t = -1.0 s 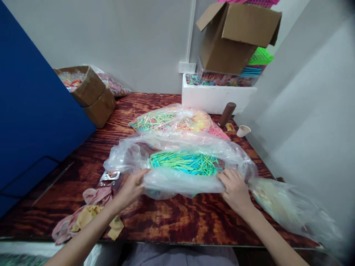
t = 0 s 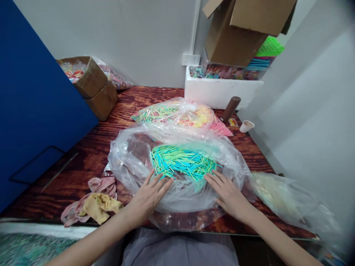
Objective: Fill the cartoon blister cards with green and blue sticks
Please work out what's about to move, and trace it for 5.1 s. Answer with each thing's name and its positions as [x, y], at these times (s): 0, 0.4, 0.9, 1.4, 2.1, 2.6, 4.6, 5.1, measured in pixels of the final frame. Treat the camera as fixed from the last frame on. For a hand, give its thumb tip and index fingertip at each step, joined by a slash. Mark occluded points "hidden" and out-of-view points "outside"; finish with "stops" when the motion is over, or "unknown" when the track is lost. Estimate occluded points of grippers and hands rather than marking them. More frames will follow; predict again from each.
clear plastic bag of green and blue sticks: [182, 167] [182, 167] [181, 165] [181, 164] [180, 160] [179, 160] [186, 171] [188, 170]
left hand: [157, 195]/[175, 181] [164, 208]/[171, 198] [175, 204]/[174, 198] [162, 191]/[172, 182] [153, 176]/[155, 178] [140, 166]/[120, 162] unknown
right hand: [221, 194]/[205, 176] [216, 178]/[208, 176] [213, 165]/[210, 166] [206, 202]/[199, 180] [205, 175]/[205, 181] [208, 182]/[201, 164] [215, 143]/[215, 146] [181, 208]/[177, 193]

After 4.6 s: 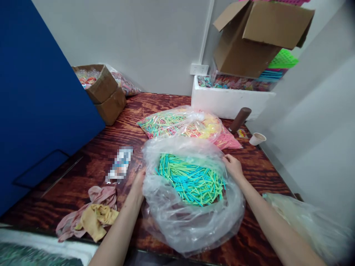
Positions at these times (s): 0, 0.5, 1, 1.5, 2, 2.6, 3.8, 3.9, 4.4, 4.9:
clear plastic bag of green and blue sticks: [191, 185] [194, 185] [196, 176] [195, 179] [196, 180] [195, 181] [193, 188] [193, 188] [191, 189] [191, 192]
right hand: [224, 156]/[223, 159] [186, 230]/[182, 212] [193, 204]/[195, 209] [196, 221]/[191, 217] [205, 221]/[201, 217] [197, 216]/[199, 224] [193, 162]/[191, 159] [194, 166]/[192, 158] [203, 152]/[203, 158] [201, 154]/[203, 157]

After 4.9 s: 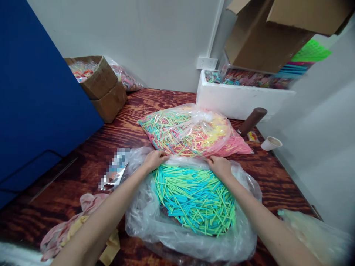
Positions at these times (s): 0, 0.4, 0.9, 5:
clear plastic bag of green and blue sticks: [194, 201] [198, 203] [194, 210] [194, 210]
stack of cartoon packets: [115, 169] [115, 169] [115, 169] [175, 225]
yellow cloth: [100, 238] [100, 238] [102, 246] [67, 261]
pink cloth: [79, 216] [79, 216] [85, 217] [93, 229]
left hand: [168, 157]/[165, 159] [169, 158]/[168, 156] [95, 225]/[98, 211] [156, 240]/[159, 231]
right hand: [207, 159]/[209, 162] [213, 169]/[212, 164] unknown

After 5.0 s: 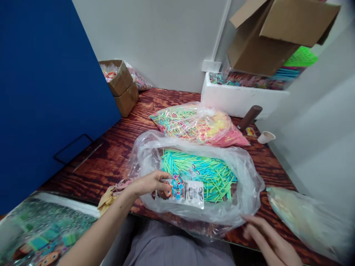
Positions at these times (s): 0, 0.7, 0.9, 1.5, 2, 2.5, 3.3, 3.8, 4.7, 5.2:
stack of cartoon packets: [183, 191] [182, 198] [182, 197] [179, 198] [177, 194] stops
clear cartoon packet: hidden hidden hidden [174, 182] [152, 184] [148, 189] [181, 167] [176, 164] [166, 175] [183, 171]
small bunch of green and blue sticks: hidden hidden hidden hidden hidden hidden [188, 164] [203, 171] [198, 153] [196, 169]
left hand: [172, 191]/[172, 189] [171, 191]/[174, 195] [171, 191]/[173, 195] [168, 176]/[166, 186] [154, 170]/[154, 175] [153, 173]/[154, 179] [183, 153]/[183, 158] [175, 156]/[175, 162] [165, 166]/[165, 169] [181, 166]/[180, 169]

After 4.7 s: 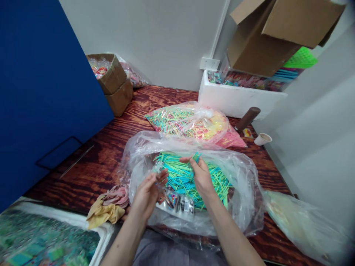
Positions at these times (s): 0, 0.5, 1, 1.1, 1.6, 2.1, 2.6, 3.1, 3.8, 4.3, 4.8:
stack of cartoon packets: [177, 204] [177, 204] [177, 204] [177, 204] [177, 204] [177, 204] [177, 204] [177, 204] [177, 204] [166, 200] [168, 186]
clear cartoon packet: [161, 185] [180, 180] [195, 204] [183, 196] [159, 205] [159, 204] [168, 208] [170, 206] [166, 208] [138, 210] [145, 183]
small bunch of green and blue sticks: [195, 160] [195, 179] [190, 184] [190, 183] [191, 188] [191, 191] [194, 174] [181, 190] [164, 205] [132, 206] [144, 179]
left hand: [160, 175]/[161, 177] [178, 174]/[177, 178] [190, 204]/[189, 204] [174, 193]/[175, 194] [158, 183]/[157, 185] [158, 185]/[158, 187] [170, 196]/[174, 197] [172, 197]/[177, 196] [175, 209]/[175, 205] [142, 208]/[143, 199] [151, 183]/[151, 177]
right hand: [190, 159]/[185, 161] [190, 176]/[184, 177] [182, 185]/[179, 185] [183, 184]/[179, 185] [185, 187]/[179, 190] [184, 190]/[179, 193] [197, 168]/[197, 168] [179, 193]/[177, 177] [174, 201]/[169, 201] [176, 210]/[173, 194] [177, 196]/[174, 184]

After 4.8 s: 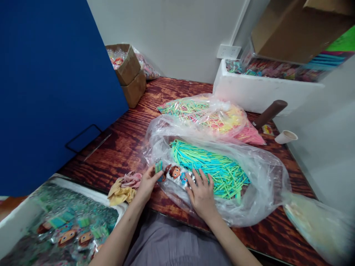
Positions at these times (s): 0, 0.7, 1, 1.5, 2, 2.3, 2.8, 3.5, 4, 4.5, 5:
stack of cartoon packets: [181, 177] [184, 176] [184, 176] [184, 176] [184, 176] [191, 180] [188, 184] [186, 188] stops
clear cartoon packet: [160, 171] [148, 181] [154, 178] [151, 182] stops
small bunch of green and blue sticks: [159, 167] [149, 175] [156, 169] [153, 173] stops
clear cartoon packet: hidden hidden hidden hidden hidden hidden hidden [192, 182] [177, 186] [173, 193] [170, 189]
left hand: [164, 172]/[163, 166] [154, 177]/[152, 176] [160, 171]/[158, 169] [127, 183]/[129, 179] [153, 172]/[151, 167] [192, 186]/[194, 179] [186, 181]/[185, 175] [187, 177]/[184, 183] [177, 179]/[176, 187] [174, 184]/[174, 191] [168, 183]/[168, 192]
right hand: [188, 187]/[186, 175] [190, 183]/[189, 174] [190, 183]/[189, 174] [208, 185]/[204, 179] [210, 188]/[204, 184] [214, 190]/[207, 186] [212, 188]/[205, 184] [199, 181]/[199, 178] [188, 179]/[193, 188] [178, 180]/[184, 189] [177, 162]/[177, 173]

